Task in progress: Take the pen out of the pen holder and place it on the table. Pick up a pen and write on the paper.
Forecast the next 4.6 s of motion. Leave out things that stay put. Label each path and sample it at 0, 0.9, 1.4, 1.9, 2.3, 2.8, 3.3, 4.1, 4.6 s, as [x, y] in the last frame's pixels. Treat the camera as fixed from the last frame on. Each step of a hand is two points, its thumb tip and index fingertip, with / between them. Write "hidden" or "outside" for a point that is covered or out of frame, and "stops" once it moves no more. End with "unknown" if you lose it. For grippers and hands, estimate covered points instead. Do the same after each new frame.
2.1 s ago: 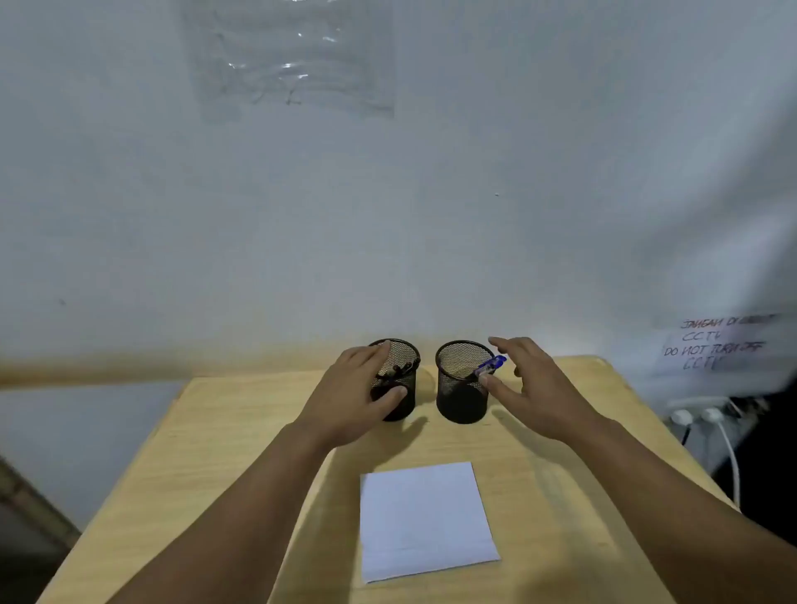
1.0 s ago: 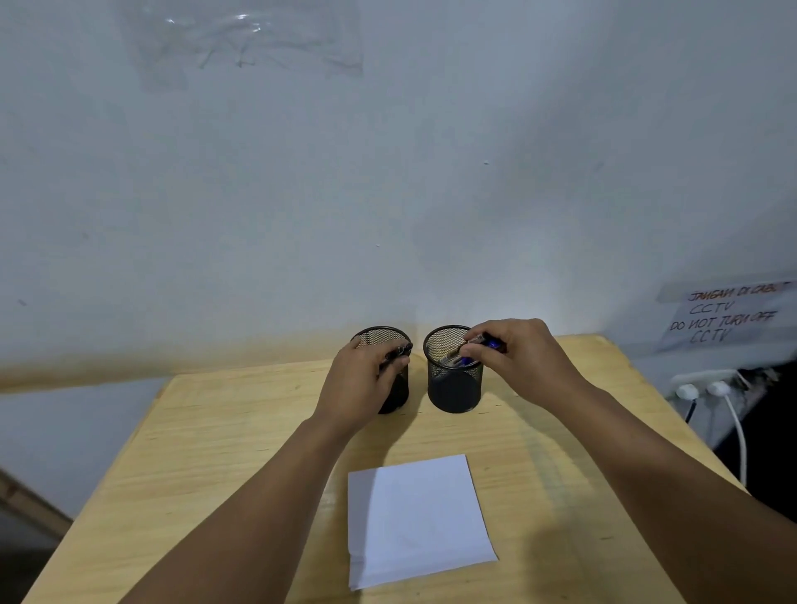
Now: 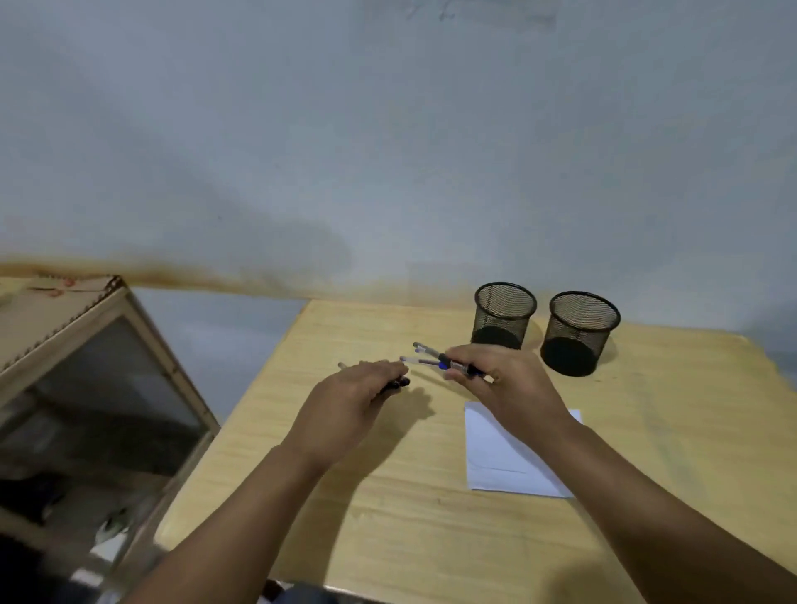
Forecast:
bunch of black pens: [380, 379] [390, 410] [384, 405] stops
black pen: hidden [366, 442] [384, 460] [375, 454] [387, 474] [491, 457] [526, 445] [538, 427] [539, 445]
blue pen: [448, 361] [412, 396] [421, 387] stops
blue pen: [438, 364] [402, 406] [405, 398] stops
clear pen cap with black clip: hidden hidden [399, 488] [415, 479] [428, 472] [503, 395] [503, 433] [488, 405] [446, 432]
left hand: [392, 386]/[404, 369] [393, 462]/[389, 386] [342, 473]/[355, 390] [344, 463]/[358, 415] [373, 469]/[377, 460] [470, 458]/[480, 456] [503, 430]/[511, 426] [480, 405]/[484, 399] [453, 440]/[455, 443]
right hand: [448, 371]/[450, 363] [414, 445]/[399, 404] [409, 452]/[395, 438] [382, 479]/[379, 463] [416, 473]/[402, 458] [491, 417]/[479, 412] [521, 449]/[509, 450] [517, 425]/[512, 427] [537, 412]/[528, 399]

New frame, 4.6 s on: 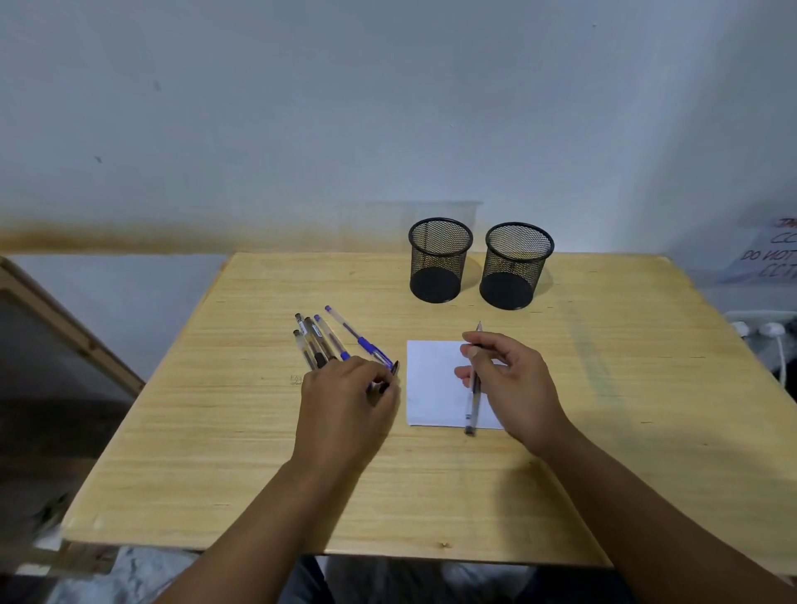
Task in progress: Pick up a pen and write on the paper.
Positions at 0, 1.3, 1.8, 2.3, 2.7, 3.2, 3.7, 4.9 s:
black pen: [474, 380] [520, 329] [487, 333] [486, 315] [484, 319] [482, 324] stops
left hand: [391, 385]/[392, 387] [449, 423]/[434, 390] stops
right hand: [472, 348]/[463, 336] [478, 322]/[470, 309] [445, 342]/[450, 345] [449, 319]/[454, 323] [443, 325]/[446, 323] [439, 332]/[446, 336] [433, 338]/[443, 341] [435, 339]/[445, 341]

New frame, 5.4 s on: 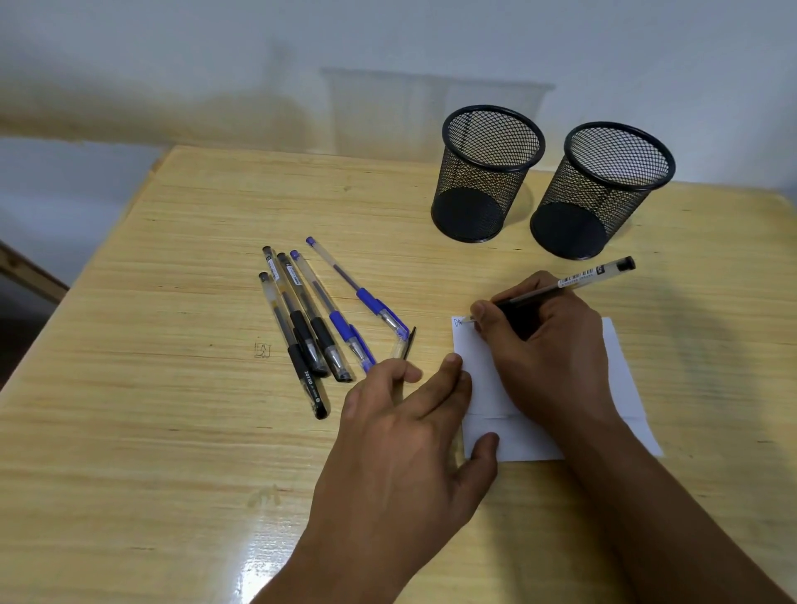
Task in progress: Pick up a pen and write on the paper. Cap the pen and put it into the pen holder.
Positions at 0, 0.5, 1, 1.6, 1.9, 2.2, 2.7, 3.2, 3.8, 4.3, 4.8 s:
black pen: [552, 291] [549, 292] [560, 289] [554, 291] [554, 290] [580, 283] [611, 304] [654, 342] [645, 343] [608, 363] [605, 395]
clear pen cap with black clip: [406, 346] [406, 346] [406, 346] [406, 346] [406, 346] [406, 346] [406, 346] [406, 346] [433, 378] [483, 397] [507, 411]
left hand: [488, 438]/[464, 381] [488, 437]/[463, 381] [488, 438]/[463, 381] [489, 439]/[465, 382] [487, 437]/[464, 381] [490, 438]/[465, 383] [476, 426]/[468, 366] [404, 356]/[397, 341] [430, 387]/[428, 377] [484, 412]/[478, 386] [505, 419]/[498, 398]
right hand: [475, 302]/[489, 306] [477, 301]/[493, 305] [484, 300]/[496, 302] [481, 301]/[495, 304] [482, 301]/[497, 304] [511, 283]/[510, 293] [544, 308]/[541, 318] [584, 350]/[583, 359] [567, 357]/[577, 353] [524, 389]/[535, 382] [529, 415]/[527, 402]

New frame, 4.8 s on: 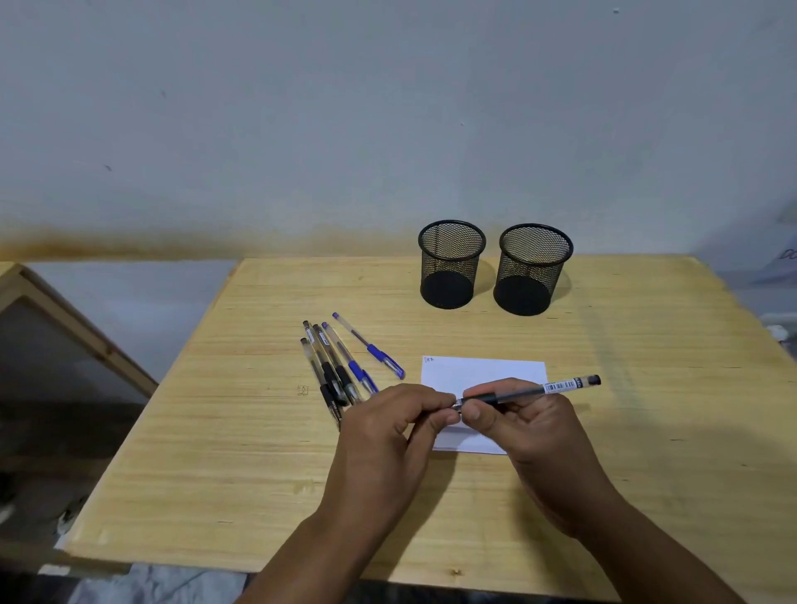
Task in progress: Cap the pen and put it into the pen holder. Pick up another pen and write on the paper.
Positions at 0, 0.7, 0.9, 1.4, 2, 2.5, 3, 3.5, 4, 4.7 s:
black pen: [518, 394] [495, 229] [479, 235] [457, 256] stops
blue pen: [369, 346] [369, 346] [369, 346] [369, 346] [369, 346] [371, 346] [403, 341] [515, 310] [540, 348] [586, 348]
white sheet of paper: [486, 405] [486, 405] [486, 405] [486, 405] [486, 405] [486, 405] [517, 426] stops
clear pen cap with black clip: [453, 405] hidden hidden hidden hidden [486, 237] stops
clear pen cap with blue clip: [395, 369] [395, 369] [395, 369] [395, 369] [395, 369] [418, 365] [444, 360] [474, 355] [476, 369] [412, 363]
left hand: [450, 407]/[447, 397] [445, 288]/[408, 259] [462, 280]/[404, 243] [468, 277]/[442, 253] [430, 295]/[414, 262] [346, 325]/[356, 318] [373, 318]/[382, 312] [458, 299]/[454, 264] [473, 367]/[482, 375] [397, 364]/[401, 378]
right hand: [466, 405]/[464, 397] [520, 246]/[506, 250] [500, 229]/[486, 237] [462, 247]/[462, 248] [453, 257]/[446, 246] [367, 359]/[377, 346] [405, 350]/[404, 335] [485, 335]/[487, 335] [503, 348]/[493, 355] [538, 340]/[527, 348]

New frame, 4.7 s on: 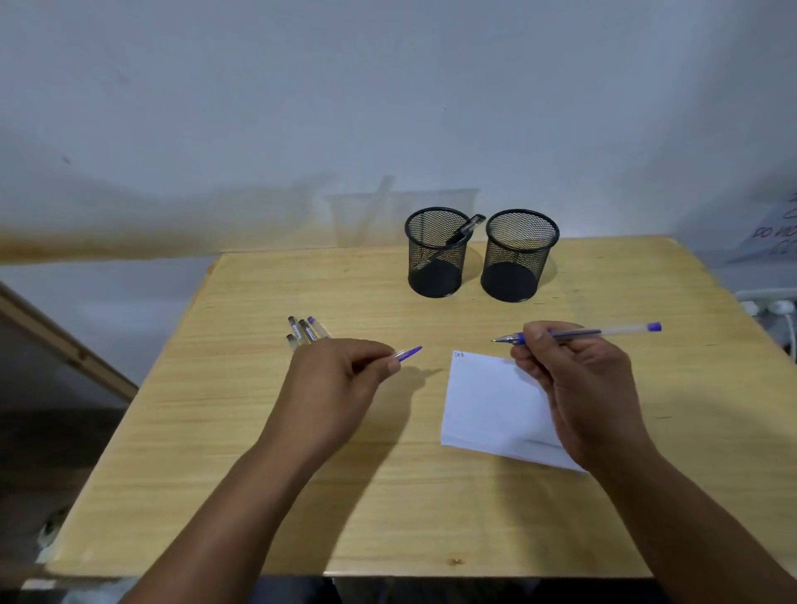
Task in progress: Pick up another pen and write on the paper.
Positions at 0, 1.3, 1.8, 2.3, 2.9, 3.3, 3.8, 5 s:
blue pen: [577, 334] [527, 345] [527, 337] [517, 328] [516, 331] [504, 339] [485, 341] [490, 344]
clear pen cap with blue clip: [403, 356] [404, 335] stops
left hand: [389, 358]/[393, 373] [463, 438]/[460, 424] [470, 440]/[461, 421] [457, 408]/[443, 368] [471, 413]/[444, 347] [471, 415]/[447, 354] stops
right hand: [529, 328]/[519, 336] [487, 362]/[484, 358] [486, 350]/[484, 348] [484, 347]/[485, 339] [486, 349]/[487, 340] [476, 356]/[480, 351] [471, 356]/[475, 357] [473, 357]/[481, 357]

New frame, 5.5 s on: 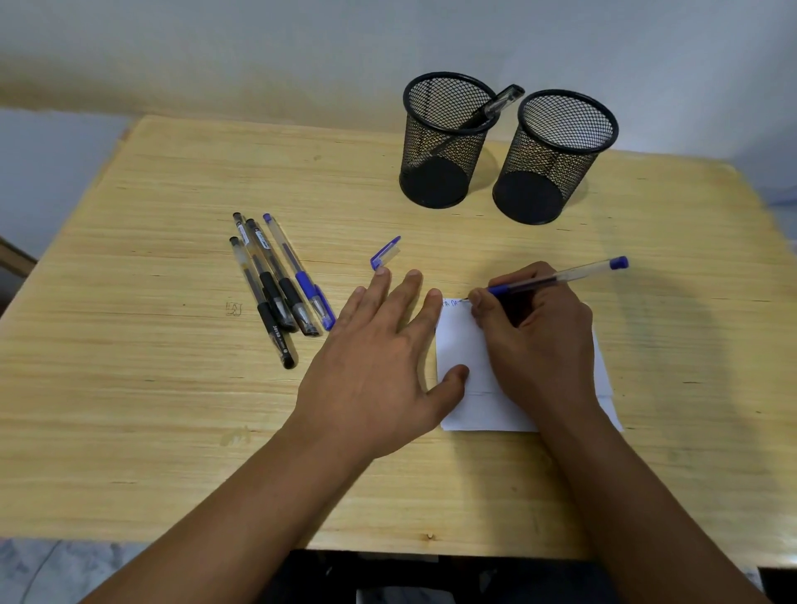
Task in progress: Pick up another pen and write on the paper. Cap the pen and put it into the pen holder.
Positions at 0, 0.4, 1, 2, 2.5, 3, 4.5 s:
blue pen: [547, 280] [546, 281] [551, 279] [608, 276] [648, 315] [592, 319] [547, 125]
clear pen cap with blue clip: [386, 253] [386, 253] [386, 253] [386, 253] [387, 256] [456, 331] hidden
left hand: [462, 363]/[437, 285] [462, 364]/[437, 285] [461, 364]/[436, 284] [442, 311]/[415, 250] [376, 257]/[381, 265] [440, 345]/[458, 342] [450, 203]/[411, 172]
right hand: [476, 289]/[486, 287] [477, 288]/[487, 288] [477, 289]/[490, 288] [530, 280]/[535, 283] [559, 315]/[565, 316] [501, 337]/[515, 324] [575, 160]/[558, 155]

